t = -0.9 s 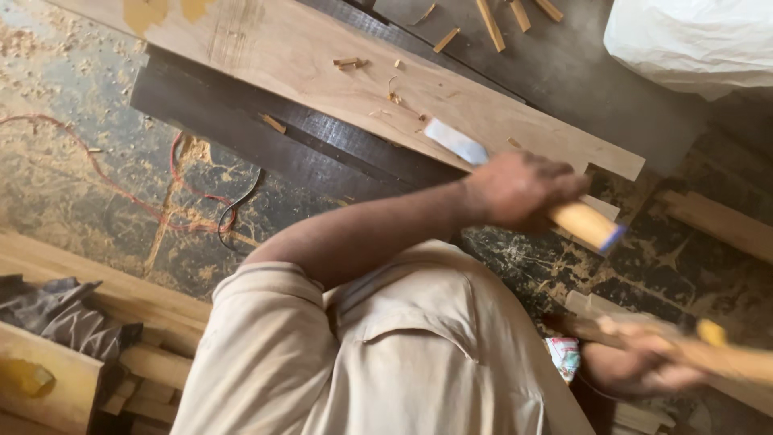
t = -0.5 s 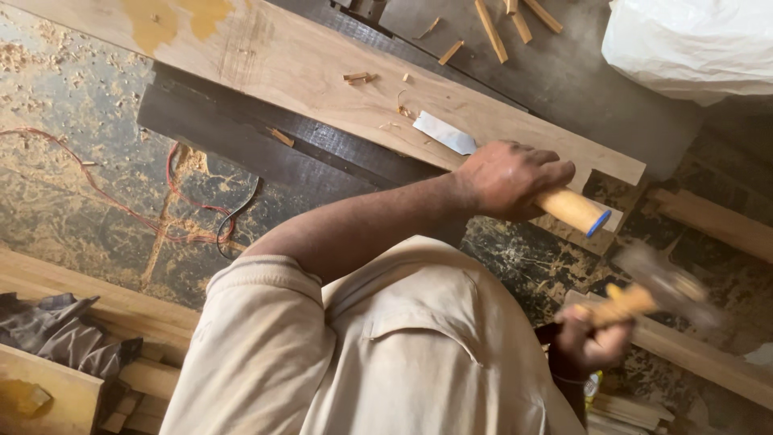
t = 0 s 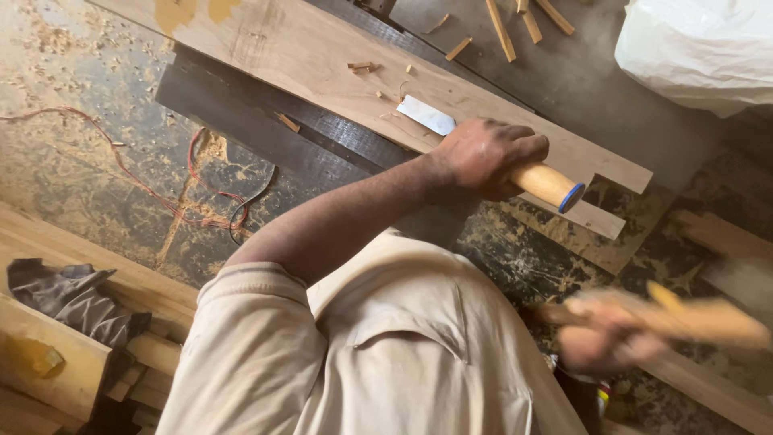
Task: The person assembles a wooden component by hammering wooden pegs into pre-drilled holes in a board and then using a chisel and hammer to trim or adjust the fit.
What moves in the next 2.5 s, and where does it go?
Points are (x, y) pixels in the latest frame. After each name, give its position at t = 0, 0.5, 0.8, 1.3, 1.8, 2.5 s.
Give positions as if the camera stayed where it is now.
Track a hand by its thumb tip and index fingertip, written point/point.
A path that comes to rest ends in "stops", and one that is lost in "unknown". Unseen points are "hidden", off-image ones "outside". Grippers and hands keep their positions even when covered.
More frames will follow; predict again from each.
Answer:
wood-handled chisel with blue end cap: (488, 151) (508, 151) (484, 145) (485, 139) (413, 94) (386, 69)
ball-peen hammer with wooden handle: (670, 321) (660, 345) (632, 276) (605, 261) (552, 213) (494, 147)
left hand: (526, 174)/(534, 154) (541, 169)/(549, 154) (522, 183)/(532, 154) (522, 189)/(539, 156) (453, 124)/(467, 91) (420, 83)/(417, 58)
right hand: (587, 284)/(607, 275) (632, 289)/(632, 289) (581, 286)/(600, 275) (558, 277)/(572, 270) (523, 244)/(541, 227) (491, 177)/(519, 147)

